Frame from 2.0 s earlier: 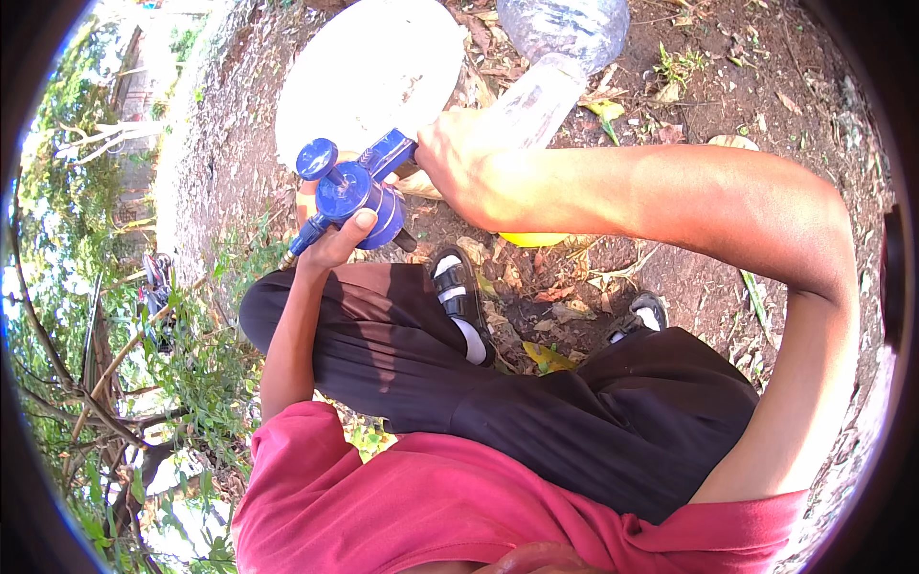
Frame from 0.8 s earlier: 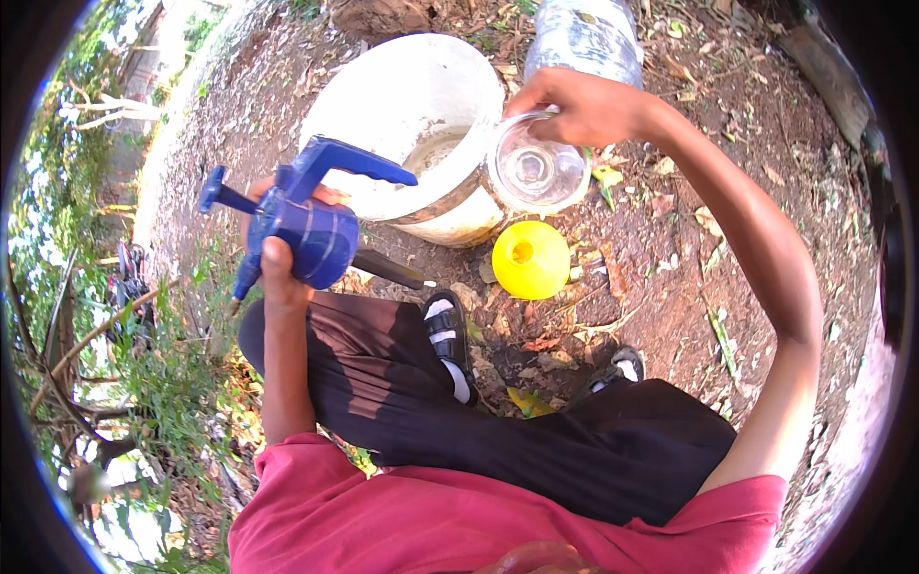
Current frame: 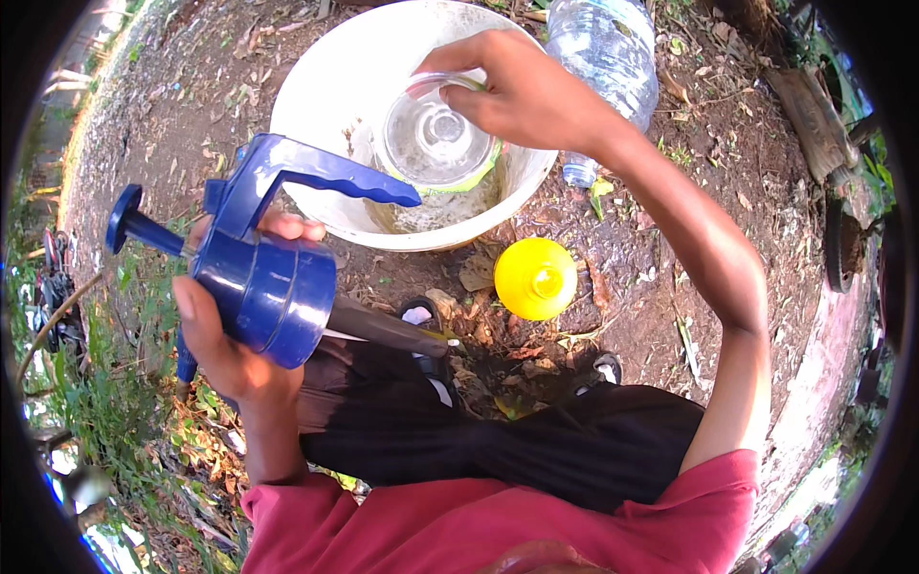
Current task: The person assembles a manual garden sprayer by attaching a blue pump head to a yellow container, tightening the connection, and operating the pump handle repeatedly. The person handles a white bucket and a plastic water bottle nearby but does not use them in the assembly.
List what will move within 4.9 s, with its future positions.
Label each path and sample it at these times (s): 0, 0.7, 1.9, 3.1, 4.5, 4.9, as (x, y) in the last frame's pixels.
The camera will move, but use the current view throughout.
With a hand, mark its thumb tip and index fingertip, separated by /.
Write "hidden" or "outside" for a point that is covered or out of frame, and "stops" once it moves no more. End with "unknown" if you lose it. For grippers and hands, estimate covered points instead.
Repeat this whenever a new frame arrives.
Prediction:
blue sprayer pump head: (258, 287) (275, 278) (328, 283) (364, 316) (374, 316) (378, 321)
clear cut-bottle funnel: (438, 136) (458, 180) stops
left hand: (156, 292)/(225, 200) (181, 269)/(256, 196) (245, 272)/(302, 196) (284, 363)/(326, 209) (263, 364)/(324, 193) (296, 378)/(321, 221)
right hand: (452, 85)/(410, 71) (501, 107)/(468, 95) (523, 302)/(530, 259) (528, 288)/(527, 243) (527, 305)/(523, 263) (541, 314)/(541, 275)

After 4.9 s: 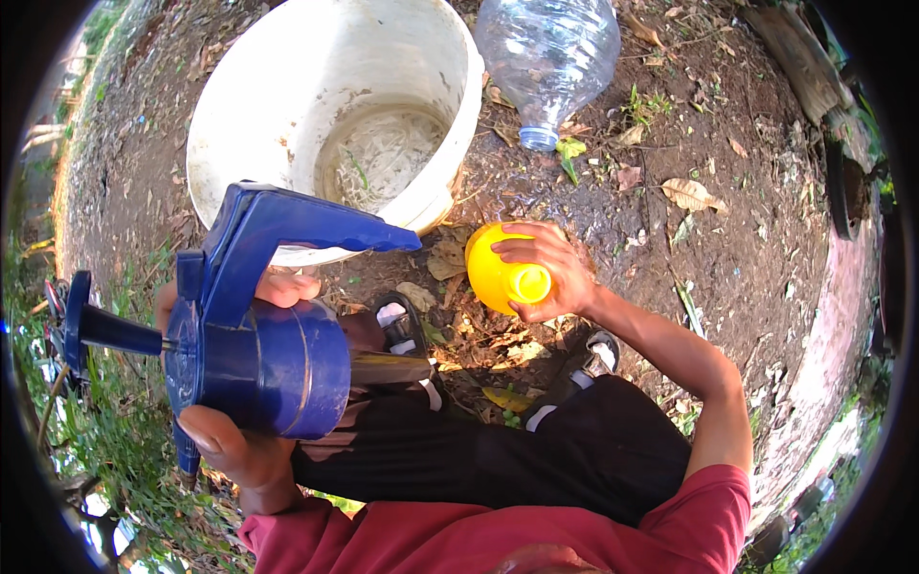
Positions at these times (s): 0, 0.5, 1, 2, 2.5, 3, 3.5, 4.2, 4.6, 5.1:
blue sprayer pump head: (256, 362) (279, 350) (288, 357) (312, 336) (280, 311) (357, 278) (446, 273) (465, 254) (470, 257) (463, 253)
yellow sprayer container: (507, 268) (513, 268) (505, 266) (505, 275) (527, 284) (541, 284) (553, 288) (562, 288) (601, 307) (601, 307)
left hand: (157, 436)/(208, 260) (170, 418)/(224, 234) (183, 436)/(241, 248) (349, 451)/(231, 223) (199, 433)/(197, 170) (368, 349)/(273, 174) (491, 316)/(386, 185) (461, 310)/(446, 233) (449, 316)/(449, 250) (374, 236)/(384, 241)
right hand: (512, 299)/(505, 258) (503, 299)/(494, 256) (486, 292)/(476, 245) (491, 297)/(474, 242) (525, 296)/(477, 234) (522, 296)/(471, 230) (522, 295)/(470, 230) (531, 260)/(508, 210) (532, 231)/(514, 174) (584, 211)/(573, 217)

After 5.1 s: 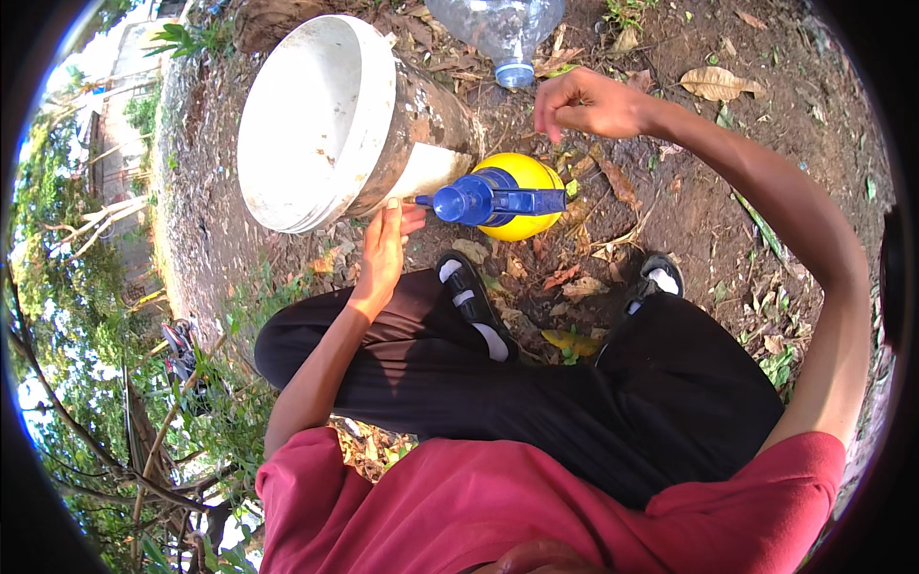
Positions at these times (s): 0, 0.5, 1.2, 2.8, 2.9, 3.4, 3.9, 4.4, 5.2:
blue sprayer pump head: (481, 198) (475, 198) (477, 197) (477, 205) (476, 205) (478, 199) (472, 201) (473, 206) (474, 216)
left hand: (390, 200)/(412, 205) (414, 227)/(428, 228) (449, 263)/(446, 244) (458, 266)/(439, 229) (459, 266)/(440, 228) (473, 269)/(449, 213) (494, 250)/(470, 195) (526, 246)/(511, 211) (528, 254)/(516, 226)
right hand: (557, 123)/(558, 134) (541, 186)/(526, 185) (520, 154)/(464, 140) (553, 215)/(553, 214) (556, 235)/(555, 232) (518, 181)/(459, 158) (512, 212)/(451, 184) (512, 219)/(465, 180) (511, 226)/(483, 181)

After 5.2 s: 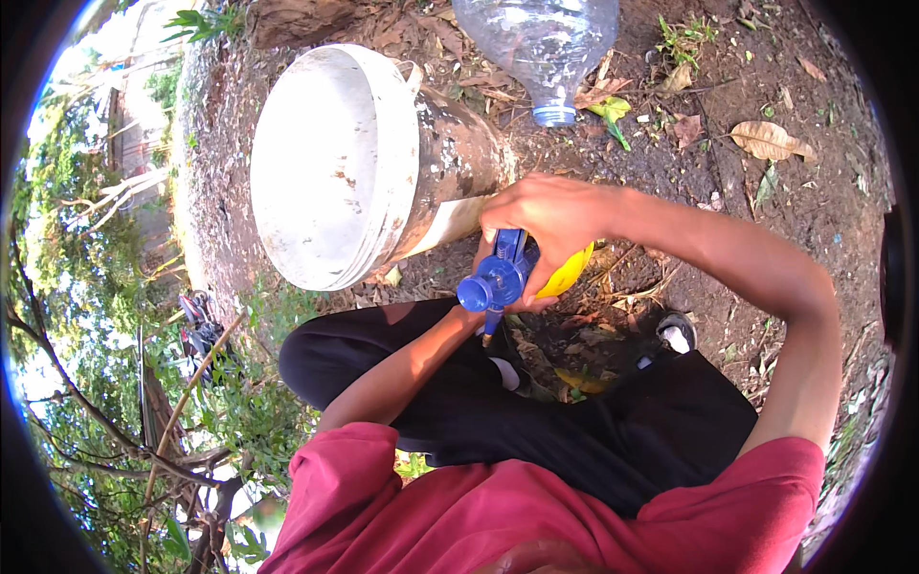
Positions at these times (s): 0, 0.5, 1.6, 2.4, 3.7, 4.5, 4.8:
blue sprayer pump head: (498, 278) (497, 283) (496, 284) (631, 258) (626, 212) (672, 301) (679, 301)
yellow sprayer container: (557, 261) (559, 252) (544, 270) (664, 322) hidden (715, 321) (715, 318)
left hand: (549, 300)/(540, 267) (552, 293)/(541, 260) (557, 290)/(543, 256) (560, 311)/(544, 267) (753, 387)/(742, 295) (758, 381)/(678, 367) (792, 452)/(765, 335)
right hand: (535, 291)/(511, 241) (537, 290)/(520, 245) (529, 303)/(509, 251) (626, 306)/(643, 292) (608, 311)/(638, 254) (640, 315)/(641, 302) (637, 310)/(652, 279)

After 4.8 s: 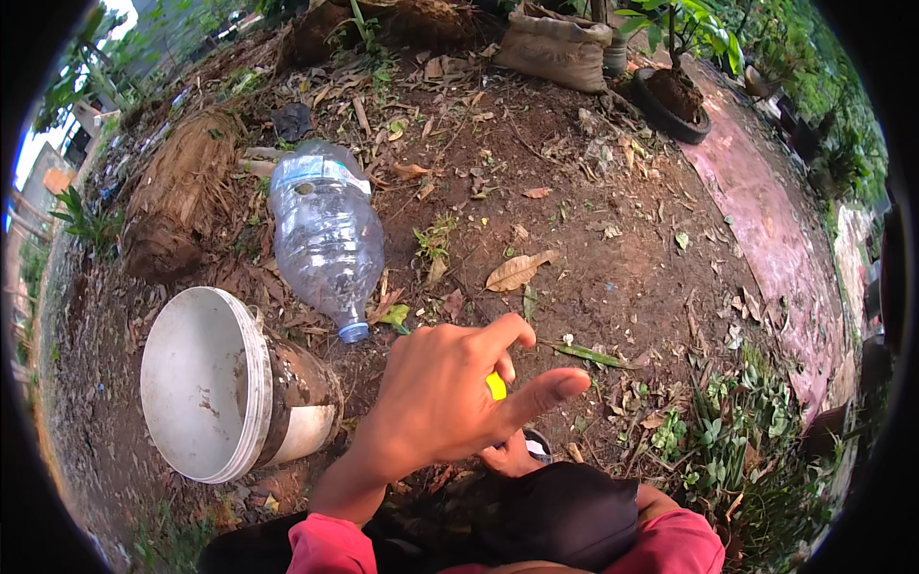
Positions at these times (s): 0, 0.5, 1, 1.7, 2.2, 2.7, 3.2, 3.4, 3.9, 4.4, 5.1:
blue sprayer pump head: (481, 402) (495, 402) (500, 405) (450, 353) (454, 358) (458, 364) (454, 399) (468, 399) (484, 400) (468, 394) (458, 357)
yellow sprayer container: (491, 385) (462, 392) (456, 389) (439, 379) (454, 373) (474, 364) (472, 389) (473, 390) (478, 388) (473, 385) (467, 386)
left hand: (574, 382)/(512, 362) (559, 378)/(530, 395) (564, 400)/(515, 419) (574, 406)/(539, 366) (552, 403)/(530, 362) (543, 380)/(524, 362) (480, 381)/(457, 416) (492, 388)/(457, 427) (526, 393)/(505, 369) (512, 379)/(486, 410) (576, 391)/(529, 363)
right hand: (466, 434)/(467, 410) (495, 434)/(492, 428) (465, 448)/(471, 411) (501, 480)/(501, 494) (498, 433)/(486, 417) (464, 446)/(458, 427) (450, 444)/(454, 450) (447, 441)/(458, 451) (453, 447)/(443, 421) (462, 442)/(461, 439) unknown

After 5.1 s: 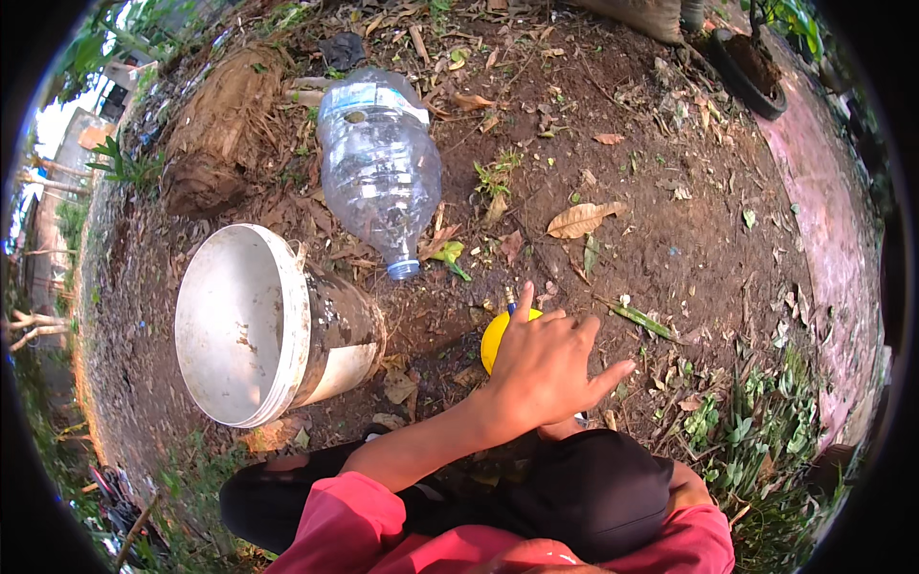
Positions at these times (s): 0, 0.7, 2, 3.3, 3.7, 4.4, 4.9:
blue sprayer pump head: (514, 311) (524, 363) (552, 349) (524, 358) (525, 340) (525, 311) (630, 261)
yellow sprayer container: (516, 338) (509, 339) (500, 336) (537, 340) (541, 341) (549, 343) (568, 263)
left hand: (632, 370)/(587, 328) (593, 367)/(551, 399) (621, 364)/(553, 399) (600, 352)/(544, 393) (668, 416)/(608, 343) (615, 366)/(583, 359) (771, 420)/(693, 437)

